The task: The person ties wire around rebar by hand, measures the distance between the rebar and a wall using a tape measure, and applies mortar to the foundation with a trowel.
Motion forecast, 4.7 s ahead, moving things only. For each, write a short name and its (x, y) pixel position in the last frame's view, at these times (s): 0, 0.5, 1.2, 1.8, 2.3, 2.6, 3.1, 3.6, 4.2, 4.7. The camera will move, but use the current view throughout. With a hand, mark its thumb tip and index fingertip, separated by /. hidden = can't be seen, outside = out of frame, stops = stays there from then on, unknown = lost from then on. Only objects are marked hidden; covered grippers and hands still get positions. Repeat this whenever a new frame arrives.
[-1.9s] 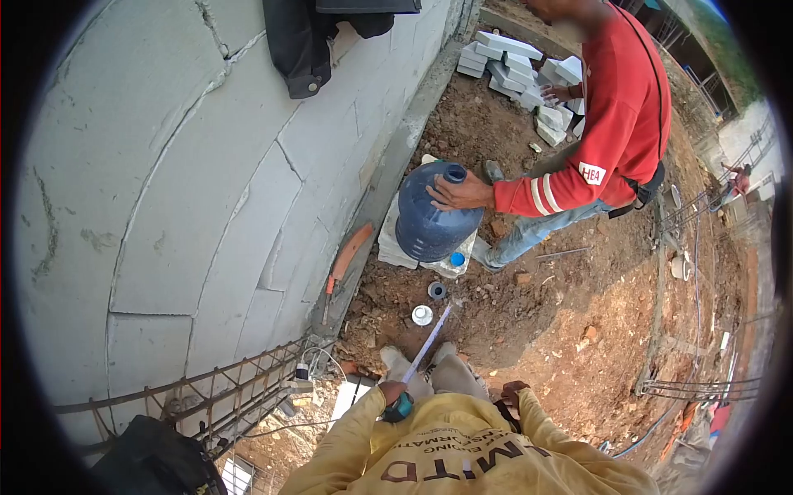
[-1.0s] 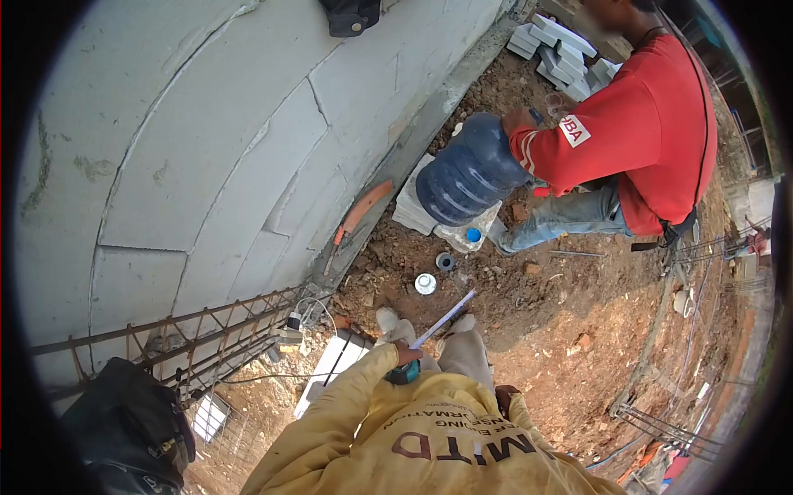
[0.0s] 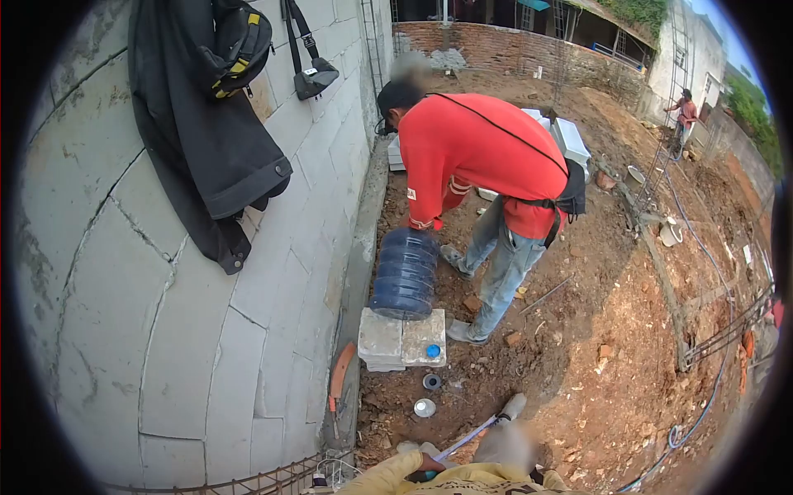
teal and black tape measure: (426, 475) (502, 422) (586, 310) (616, 265) (654, 261) (682, 271) (694, 262) (698, 266) (709, 267) (696, 234)
left hand: (448, 472)/(432, 470) (522, 421)/(507, 424) (602, 311)/(582, 309) (625, 271)/(617, 275) (661, 268)/(655, 270) (689, 281)/(681, 283) (702, 272)/(692, 273) (702, 275)/(694, 276) (715, 268)/(703, 269) (703, 232)/(692, 238)
right hand: (526, 442)/(525, 442) (579, 421)/(576, 423) (612, 375)/(609, 374) (620, 364)/(616, 364) (666, 326)/(663, 327) (691, 286)/(686, 287) (698, 274)/(694, 275) (704, 274)/(700, 277) (709, 271)/(705, 271) (699, 259)/(697, 261)

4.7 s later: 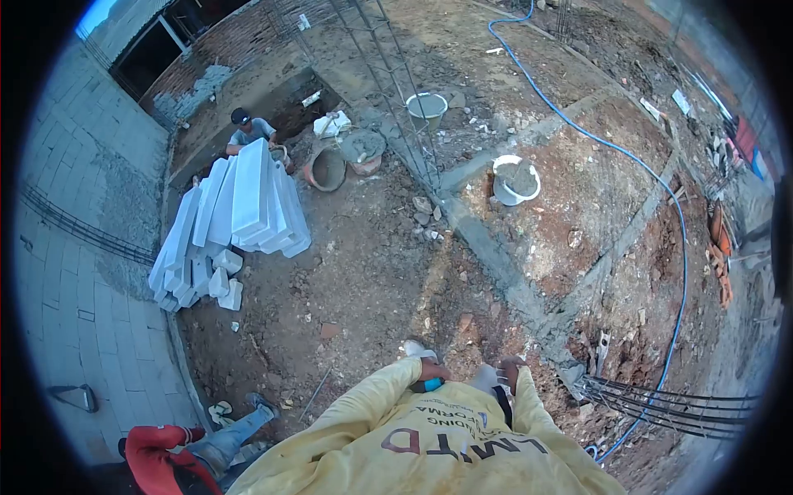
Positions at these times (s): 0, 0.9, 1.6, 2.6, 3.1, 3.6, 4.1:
teal and black tape measure: (429, 384) (348, 288) hidden hidden (285, 238) (331, 312) (381, 350)
steel trowel with pale handle: (362, 156) (362, 156) (360, 145) (399, 286) (335, 404) (383, 443) (351, 437)
left hand: (453, 379)/(440, 368) (359, 268)/(355, 286) (354, 244)/(353, 258) (277, 253)/(277, 261) (296, 244)/(292, 245) (339, 322)/(344, 311) (391, 364)/(403, 345)
right hand: (501, 363)/(500, 363) (396, 190)/(400, 195) (355, 141)/(357, 144) (367, 294)/(385, 303) (309, 376)/(316, 386) (356, 425)/(361, 430) (339, 418)/(339, 421)

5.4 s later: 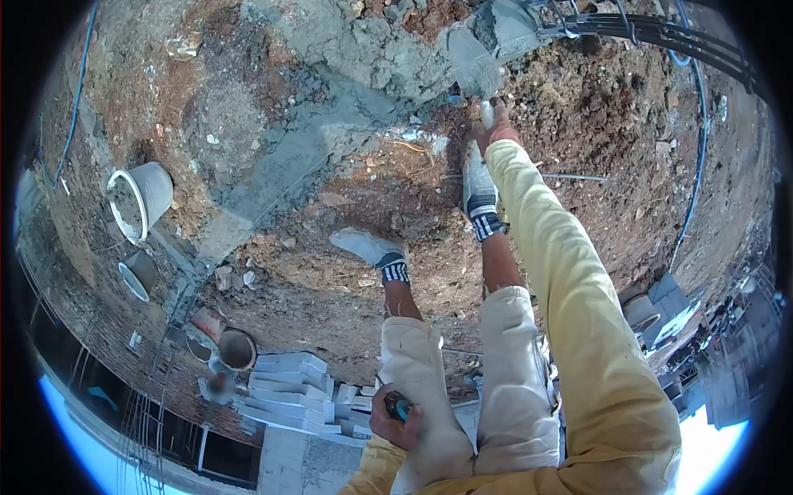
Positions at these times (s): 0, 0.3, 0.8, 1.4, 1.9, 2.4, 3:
teal and black tape measure: (398, 406) (401, 398) (393, 398) (359, 408) (338, 412) (342, 406) (413, 389)
steel trowel with pale handle: (480, 87) (457, 109) (397, 133) (325, 288) (125, 331) (373, 237) (470, 63)
left hand: (415, 409)/(390, 388) (421, 401)/(393, 380) (413, 400)/(385, 380) (371, 410)/(351, 389) (344, 415)/(330, 394) (351, 406)/(332, 386) (428, 391)/(405, 370)
right hand: (473, 127)/(491, 113) (454, 134)/(470, 114) (434, 146)/(431, 126) (352, 297)/(355, 275) (140, 336)/(151, 337) (383, 281)/(398, 263) (465, 104)/(482, 102)

